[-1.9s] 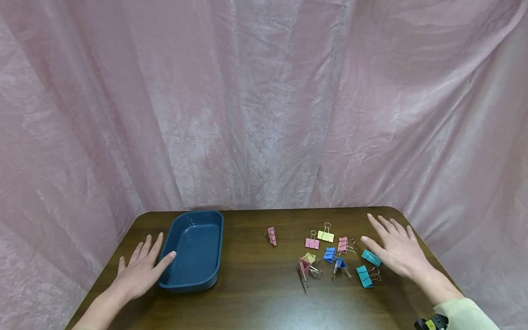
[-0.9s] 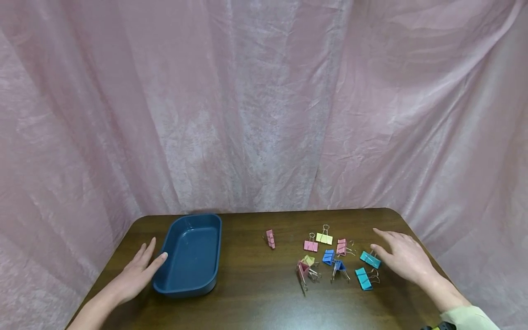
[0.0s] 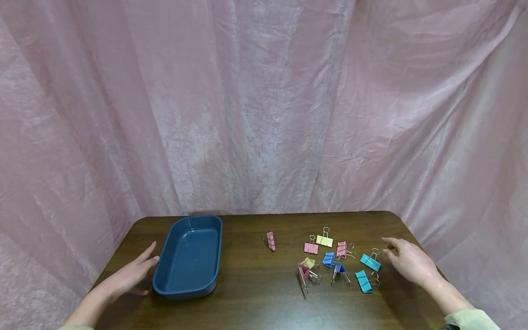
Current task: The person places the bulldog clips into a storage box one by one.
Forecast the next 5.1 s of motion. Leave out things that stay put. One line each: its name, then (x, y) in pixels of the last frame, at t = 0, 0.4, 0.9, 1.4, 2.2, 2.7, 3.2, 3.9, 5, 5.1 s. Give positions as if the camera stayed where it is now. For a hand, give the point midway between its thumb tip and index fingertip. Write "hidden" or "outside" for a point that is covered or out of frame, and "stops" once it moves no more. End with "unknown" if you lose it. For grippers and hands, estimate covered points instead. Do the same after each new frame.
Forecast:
dark blue storage box: (190, 257) (190, 257) (189, 256) (196, 256) (214, 258) (220, 256) (224, 253) stops
left hand: (157, 248) (159, 250) (162, 250) (169, 250) (187, 252) (194, 250) stops

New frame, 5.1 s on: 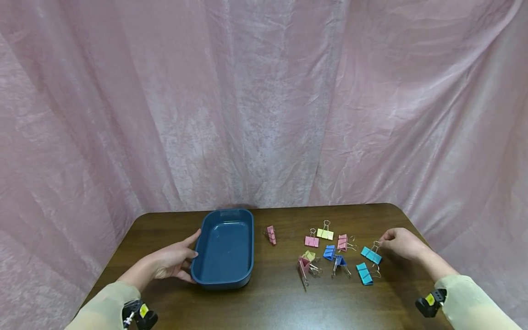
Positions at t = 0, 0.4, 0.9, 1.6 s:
teal bulldog clip: (371, 256) (372, 255) (372, 256) (367, 242)
right hand: (377, 243) (377, 244) (377, 245) (371, 231)

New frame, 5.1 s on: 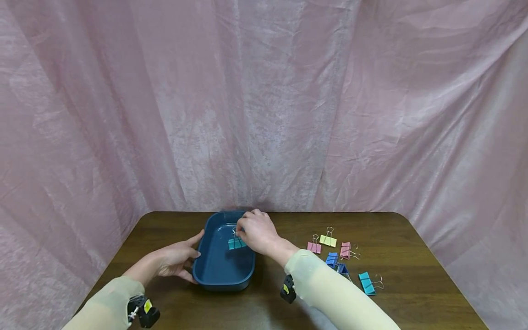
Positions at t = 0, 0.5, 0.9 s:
teal bulldog clip: (237, 243) (234, 247) (238, 254)

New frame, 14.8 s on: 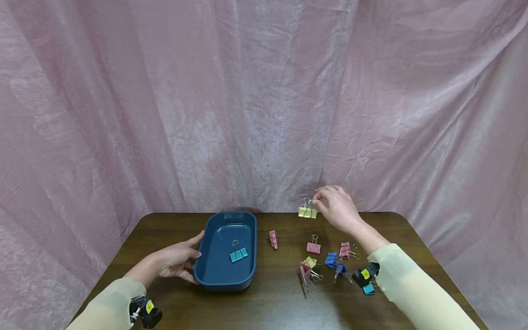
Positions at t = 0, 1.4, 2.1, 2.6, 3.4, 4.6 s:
yellow bulldog clip: (308, 213) (292, 211) (283, 210) (274, 211) (258, 217) (244, 237)
right hand: (311, 201) (295, 201) (285, 199) (276, 200) (259, 206) (244, 224)

